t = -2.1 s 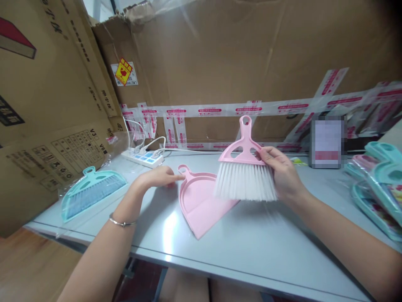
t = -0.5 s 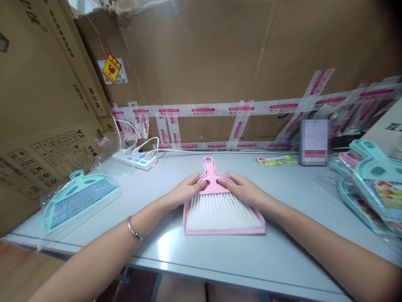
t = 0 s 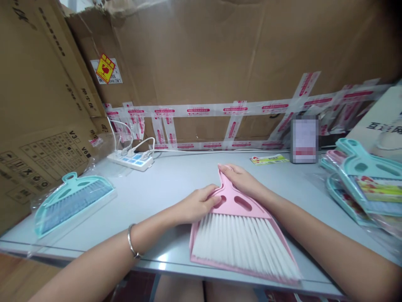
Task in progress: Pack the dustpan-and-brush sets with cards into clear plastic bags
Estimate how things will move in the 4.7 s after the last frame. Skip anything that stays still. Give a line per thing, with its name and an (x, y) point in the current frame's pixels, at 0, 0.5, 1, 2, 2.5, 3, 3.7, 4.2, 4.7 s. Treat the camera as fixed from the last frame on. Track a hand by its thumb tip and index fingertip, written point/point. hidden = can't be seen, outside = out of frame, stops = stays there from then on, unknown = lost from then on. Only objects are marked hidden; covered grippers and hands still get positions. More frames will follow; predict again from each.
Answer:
pink brush with white bristles: (236, 218) (228, 214) (205, 191) (198, 167) (203, 163) (210, 168) (231, 161) (222, 193) (216, 175)
pink dustpan: (237, 228) (230, 224) (207, 198) (203, 173) (208, 171) (216, 174) (238, 169) (229, 196) (221, 180)
yellow-green printed card: (269, 159) (269, 159) (255, 167) (210, 169) (211, 172) (222, 173) (251, 167) (239, 191) (230, 177)
clear plastic bag: hidden hidden hidden hidden hidden (105, 151) (163, 177) (185, 177) (178, 167)
left hand: (225, 197)/(220, 206) (220, 194)/(214, 201) (202, 178)/(202, 181) (198, 167)/(192, 164) (204, 172)/(190, 162) (128, 151)/(113, 142) (171, 177)/(174, 177) (178, 180)/(180, 183) (192, 173)/(195, 174)
right hand: (215, 164)/(226, 177) (227, 156)/(228, 167) (241, 174)/(245, 174) (209, 187)/(199, 177) (215, 167)/(212, 164) (220, 171)/(218, 163) (242, 164)/(237, 155) (233, 186)/(228, 182) (227, 176)/(225, 169)

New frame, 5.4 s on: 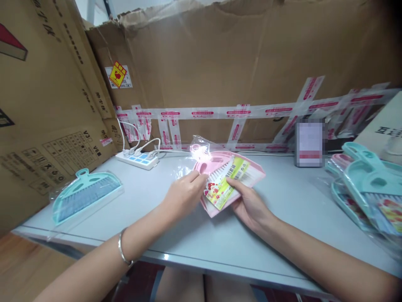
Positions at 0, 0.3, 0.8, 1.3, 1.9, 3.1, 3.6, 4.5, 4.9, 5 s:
pink brush with white bristles: (218, 171) (216, 168) (215, 169) (203, 175) (199, 188) (188, 180) (203, 186) (204, 209) stops
pink dustpan: (224, 178) (223, 176) (221, 175) (208, 181) (202, 196) (191, 186) (206, 193) (206, 216) stops
yellow-green printed card: (227, 182) (222, 193) (228, 185) (210, 190) (200, 201) (190, 191) (208, 202) (206, 233) stops
clear plastic bag: (196, 159) (195, 162) (197, 155) (191, 168) (199, 186) (192, 184) (208, 199) (207, 212) stops
left hand: (203, 181)/(206, 182) (211, 181)/(213, 184) (182, 166)/(186, 166) (202, 191)/(199, 184) (187, 198)/(189, 195) (182, 202)/(180, 192) (187, 251)/(176, 194) (186, 236)/(189, 238) (179, 224)/(175, 213) (181, 227)/(174, 212)
right hand: (225, 179)/(224, 169) (218, 187)/(216, 173) (223, 179)/(224, 167) (227, 175)/(226, 175) (221, 184)/(219, 184) (214, 194)/(213, 187) (237, 208)/(244, 215) (235, 239)/(235, 240) (241, 228)/(237, 217) (241, 229)/(237, 217)

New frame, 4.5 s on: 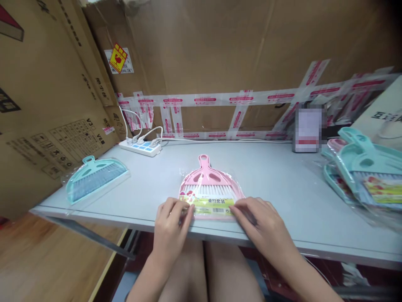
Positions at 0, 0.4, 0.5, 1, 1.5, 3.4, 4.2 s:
pink brush with white bristles: (208, 186) (208, 184) (208, 185) (206, 186) (203, 157) (245, 162) (205, 160)
pink dustpan: (209, 192) (209, 192) (209, 192) (208, 197) (207, 169) (242, 164) (204, 166)
yellow-green printed card: (209, 206) (211, 205) (210, 207) (208, 211) (213, 188) (261, 169) hidden
clear plastic bag: (209, 191) (209, 191) (209, 192) (208, 196) (211, 172) (115, 154) (110, 160)
left hand: (192, 208)/(194, 210) (185, 200)/(181, 191) (187, 202)/(180, 190) (195, 185)/(187, 183) (186, 169)/(181, 164) (104, 127)/(72, 117) (205, 164)/(204, 164)
right hand: (235, 209)/(235, 211) (241, 202)/(237, 194) (240, 202)/(237, 194) (237, 233)/(234, 235) (226, 185)/(233, 180) (253, 161)/(253, 158) (248, 149)/(256, 133)

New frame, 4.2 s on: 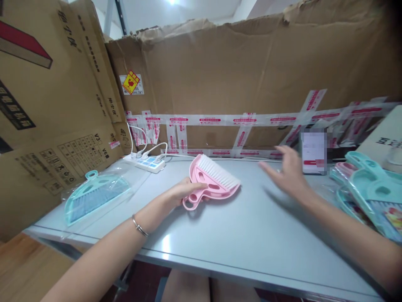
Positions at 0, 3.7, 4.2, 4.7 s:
pink brush with white bristles: (210, 180) (226, 180) stops
pink dustpan: (210, 187) (196, 173) stops
teal brush with blue bristles: (377, 190) (243, 167) (260, 178) (238, 180)
teal dustpan: (380, 199) hidden (157, 149) (181, 158)
yellow-green printed card: (393, 218) (276, 175) (269, 166) (282, 172)
clear plastic bag: (382, 203) hidden (165, 156) (184, 168)
right hand: (255, 170)/(262, 154) (252, 170)/(257, 169) (255, 165)/(250, 160) (271, 153)/(277, 151)

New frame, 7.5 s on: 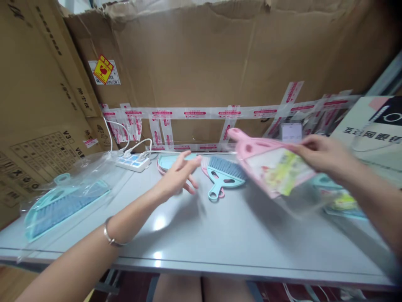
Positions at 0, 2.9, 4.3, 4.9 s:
pink brush with white bristles: (264, 158) (202, 173) (222, 167) (222, 167)
pink dustpan: (271, 165) (193, 165) (177, 159) (178, 159)
yellow-green printed card: (284, 172) (278, 165) stops
clear plastic bag: (286, 178) (103, 153) stops
teal brush with blue bristles: (336, 193) (336, 193) (336, 193) (265, 161)
teal dustpan: (339, 200) (339, 200) (339, 200) (272, 169)
yellow-green printed card: (342, 201) (342, 201) (342, 201) (273, 169)
clear plastic bag: (342, 204) (342, 204) (342, 204) (280, 181)
left hand: (200, 158)/(197, 155) (187, 162)/(184, 151) (172, 161)/(171, 156) (183, 161)/(183, 155)
right hand: (286, 147)/(295, 152) (265, 155)/(281, 138) unknown

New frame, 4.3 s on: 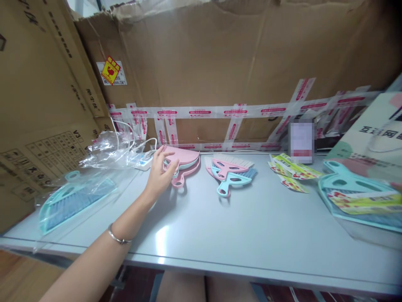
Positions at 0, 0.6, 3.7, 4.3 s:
teal brush with blue bristles: (355, 190) (274, 161) (222, 150) (230, 166)
teal dustpan: (360, 198) (284, 170) (156, 156) (180, 163)
yellow-green printed card: (366, 203) (281, 169) (283, 176) (283, 176)
clear plastic bag: (363, 210) (290, 181) (116, 171) (116, 171)
left hand: (177, 160)/(175, 155) (188, 161)/(188, 154) (173, 159)/(164, 159) (182, 173)/(179, 164)

